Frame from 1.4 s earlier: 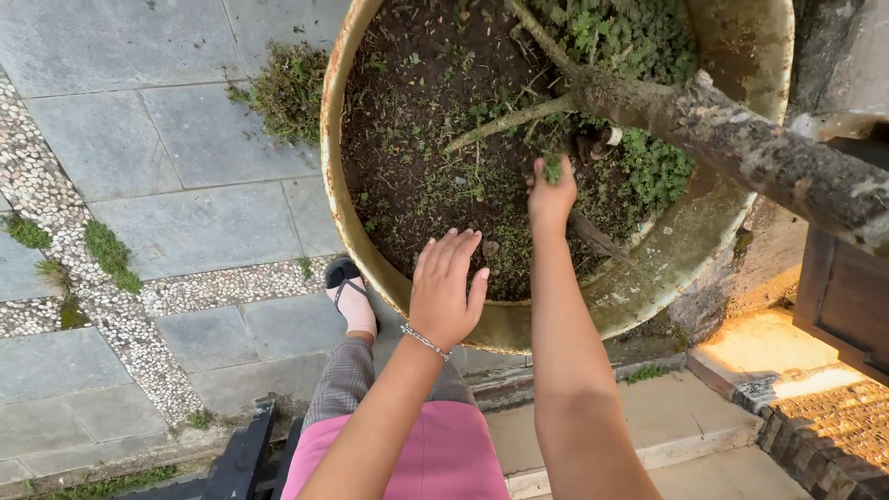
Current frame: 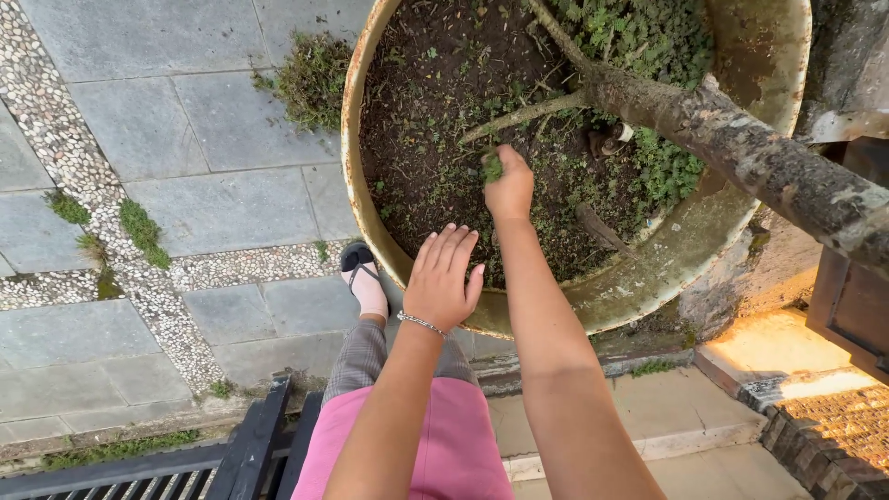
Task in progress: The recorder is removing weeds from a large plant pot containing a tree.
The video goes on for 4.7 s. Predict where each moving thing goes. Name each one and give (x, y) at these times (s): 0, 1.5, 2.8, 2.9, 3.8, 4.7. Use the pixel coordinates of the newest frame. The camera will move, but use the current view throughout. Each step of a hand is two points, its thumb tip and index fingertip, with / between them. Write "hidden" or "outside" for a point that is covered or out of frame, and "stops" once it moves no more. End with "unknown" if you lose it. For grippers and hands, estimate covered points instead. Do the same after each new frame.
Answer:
bunch of green leafy weeds: (492, 167) (469, 154) (526, 140) (540, 146) (575, 140) (560, 130)
right hand: (491, 168)/(488, 158) (463, 160)/(468, 138) (510, 134)/(517, 127) (525, 141)/(528, 135) (560, 124)/(563, 126) (545, 121)/(562, 116)

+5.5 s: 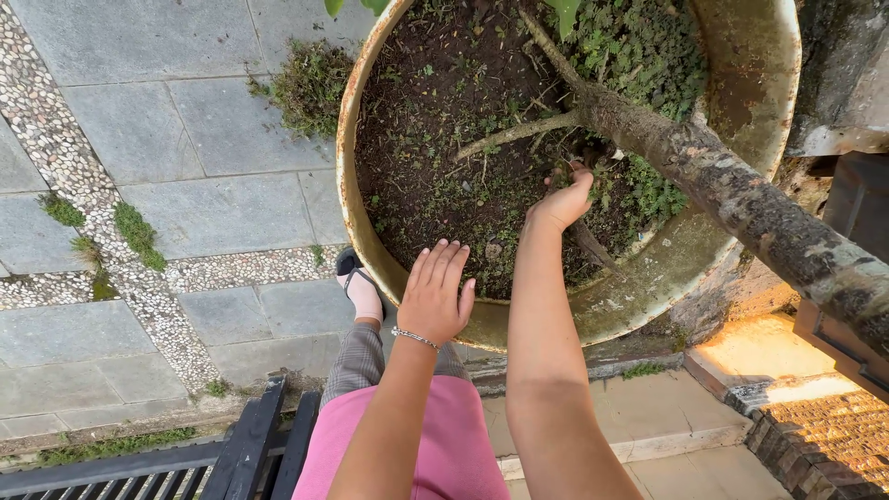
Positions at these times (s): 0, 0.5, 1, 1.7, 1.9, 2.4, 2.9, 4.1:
bunch of green leafy weeds: (563, 174) (580, 141) (576, 165) (327, 216) (265, 170) hidden hidden hidden
left hand: (469, 280)/(462, 246) (469, 280)/(462, 246) (466, 280)/(460, 246) (265, 303)/(241, 269) (243, 296)/(219, 261) (412, 299)/(415, 266) (453, 269)/(444, 237) (459, 263)/(444, 230)
right hand: (579, 172)/(576, 170) (566, 132)/(584, 132) (554, 160)/(565, 159) (292, 224)/(305, 205) (270, 210)/(310, 163) (517, 225)/(518, 219) (534, 155)/(547, 152) (505, 120)/(500, 111)

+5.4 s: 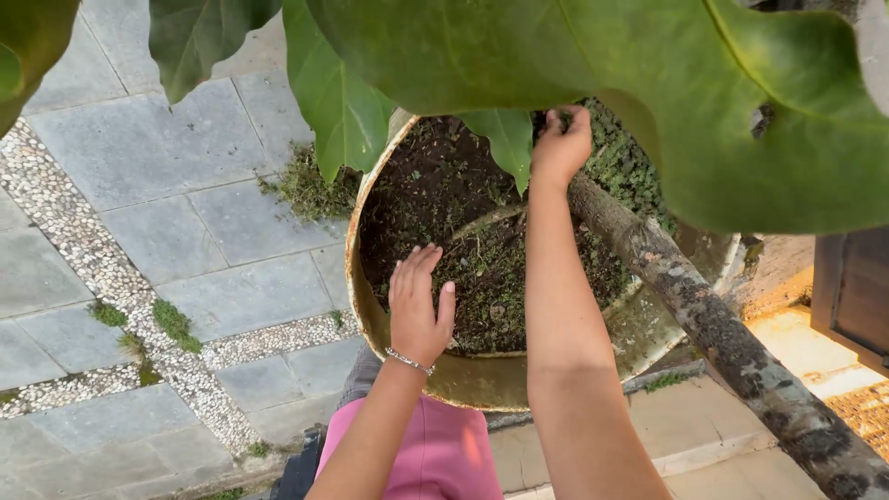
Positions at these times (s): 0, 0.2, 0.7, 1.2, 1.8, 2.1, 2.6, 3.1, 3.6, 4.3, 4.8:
left hand: (448, 283)/(438, 251) (447, 280)/(436, 248) (447, 280)/(436, 247) (447, 277)/(438, 243) (450, 272)/(440, 238) (447, 266)/(436, 233) (444, 269)/(434, 235) (442, 270)/(429, 235) stops
right hand: (551, 117)/(557, 111) (541, 103)/(567, 98) (558, 83)/(563, 75) (589, 101)/(578, 78) (598, 100)/(581, 69) (599, 102)/(581, 78) (593, 81)/(580, 66) (534, 71)/(550, 56) (561, 129)/(565, 109) (539, 114)/(543, 114) (562, 100)/(613, 79)

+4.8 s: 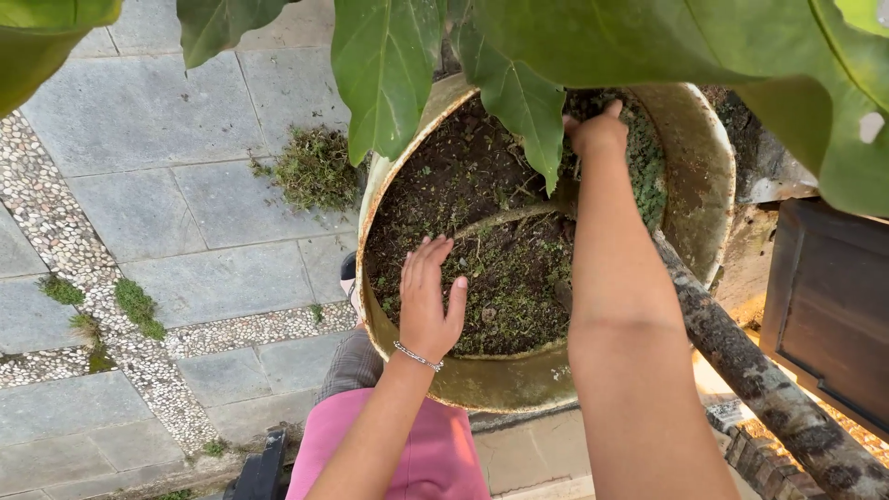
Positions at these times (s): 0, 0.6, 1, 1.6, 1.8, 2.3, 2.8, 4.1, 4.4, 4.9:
small clump of weeds with soil: hidden hidden hidden (527, 246) (396, 295) (274, 238) hidden hidden hidden hidden
left hand: (460, 276)/(448, 243) (459, 273)/(449, 238) (464, 273)/(452, 238) (420, 330)/(403, 294) (355, 361)/(332, 331) (287, 406)/(260, 382) (471, 426)/(466, 400) (613, 364)/(622, 338) (624, 375)/(636, 353) (616, 336)/(617, 313)
right hand: (576, 119)/(625, 105) (630, 95)/(623, 99) (589, 120)/(594, 116) (503, 245)/(505, 243) (384, 296)/(385, 282) (323, 290)/(322, 259) (608, 385)/(606, 373) (584, 324)/(586, 320) (577, 327)/(581, 323) (598, 319)/(602, 307)

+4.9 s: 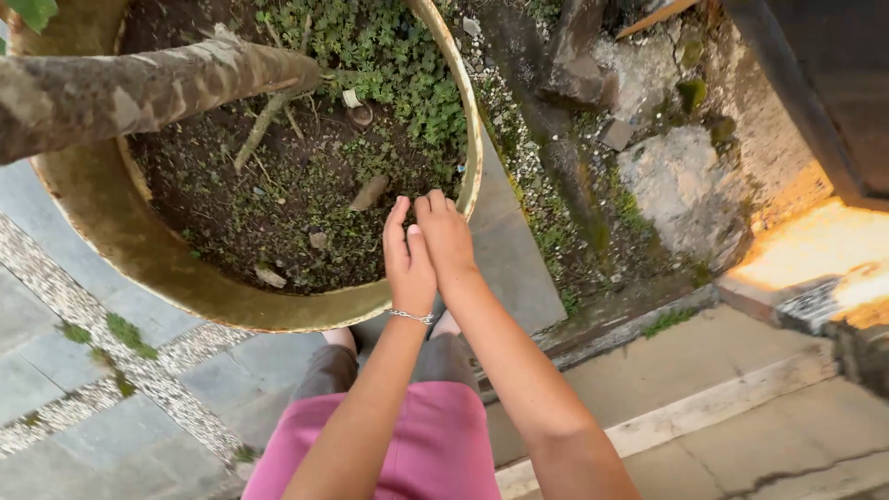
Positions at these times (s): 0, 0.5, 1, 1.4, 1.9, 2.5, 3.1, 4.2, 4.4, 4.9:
handful of weeds with roots: hidden hidden hidden hidden hidden hidden hidden (379, 85) (357, 94) (356, 63)
left hand: (414, 232)/(406, 203) (410, 203)/(404, 185) (412, 180)/(402, 168) (416, 184)/(403, 176) (429, 189)/(413, 177) (423, 189)/(408, 182) (414, 189)/(399, 181) (402, 187)/(385, 180) stops
right hand: (418, 224)/(420, 209) (422, 152)/(395, 127) (430, 129)/(432, 133) (426, 129)/(425, 121) (436, 140)/(436, 122) (405, 122)/(403, 108) (415, 149)/(417, 153) (369, 91)/(367, 89) (358, 97)/(350, 97) (362, 62)/(355, 64)

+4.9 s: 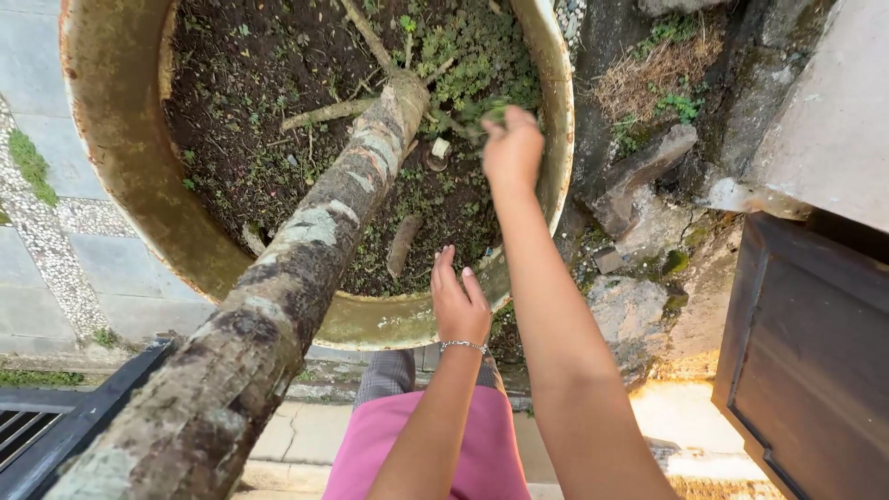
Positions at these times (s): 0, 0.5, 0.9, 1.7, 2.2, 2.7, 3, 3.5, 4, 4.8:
handful of weeds with roots: (490, 115) (483, 109) (490, 95) (505, 62) (431, 47) (438, 41) (440, 35) (450, 33) (466, 21) (478, 21)
right hand: (497, 120)/(490, 114) (484, 117)/(478, 111) (429, 97)/(459, 50) (490, 55)/(489, 62) (422, 67)/(427, 51) (432, 65)/(433, 44) (427, 57)/(424, 42) (437, 59)/(434, 44) (461, 35)/(458, 19) (486, 51)/(489, 33)

